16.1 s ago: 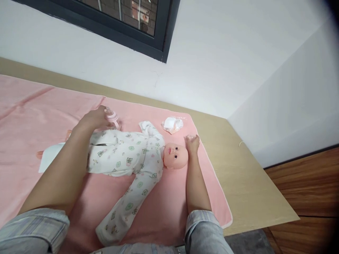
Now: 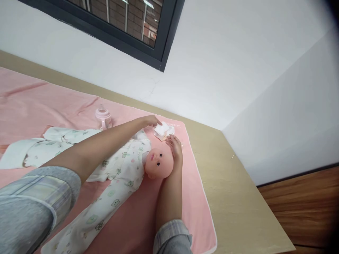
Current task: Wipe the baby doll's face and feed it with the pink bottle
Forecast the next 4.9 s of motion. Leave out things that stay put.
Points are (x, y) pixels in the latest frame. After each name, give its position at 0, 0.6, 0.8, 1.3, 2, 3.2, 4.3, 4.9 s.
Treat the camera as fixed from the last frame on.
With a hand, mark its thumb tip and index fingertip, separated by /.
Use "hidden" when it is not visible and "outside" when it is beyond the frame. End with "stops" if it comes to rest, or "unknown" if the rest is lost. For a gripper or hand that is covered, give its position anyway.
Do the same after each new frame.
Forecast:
white wipe: (162, 129) (162, 137) (156, 139) (142, 139) (135, 142) hidden (152, 150) (153, 157)
left hand: (157, 127)/(161, 126) (158, 134)/(164, 134) (151, 135)/(155, 133) (146, 139)/(143, 141) (140, 143)/(138, 144) unknown
right hand: (171, 137)/(170, 135) (172, 132)/(171, 124) (162, 134)/(162, 126) (149, 133)/(149, 125) (157, 139)/(160, 123) (167, 140)/(166, 140) stops

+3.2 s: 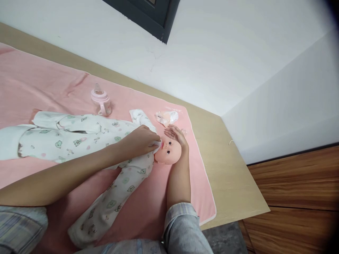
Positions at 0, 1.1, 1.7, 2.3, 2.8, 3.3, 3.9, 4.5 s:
white wipe: hidden (160, 138) (163, 145) (162, 143) (157, 142) (160, 144) (159, 143) (161, 139)

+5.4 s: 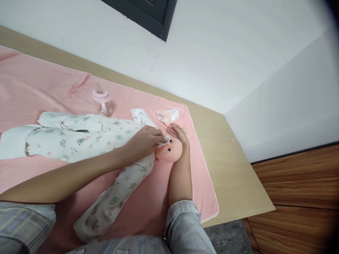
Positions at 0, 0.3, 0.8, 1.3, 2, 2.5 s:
white wipe: (164, 141) (164, 139) (151, 126) (145, 120) (169, 114) (168, 113)
left hand: (157, 141)/(167, 144) (156, 139)/(165, 143) (150, 125)/(156, 122) (146, 123)/(150, 106) (87, 74)/(83, 64) (90, 83)/(86, 77)
right hand: (173, 124)/(172, 125) (173, 125)/(172, 125) (179, 119)/(178, 115) (152, 124)/(159, 126) (174, 115)/(172, 110) (174, 117)/(175, 112)

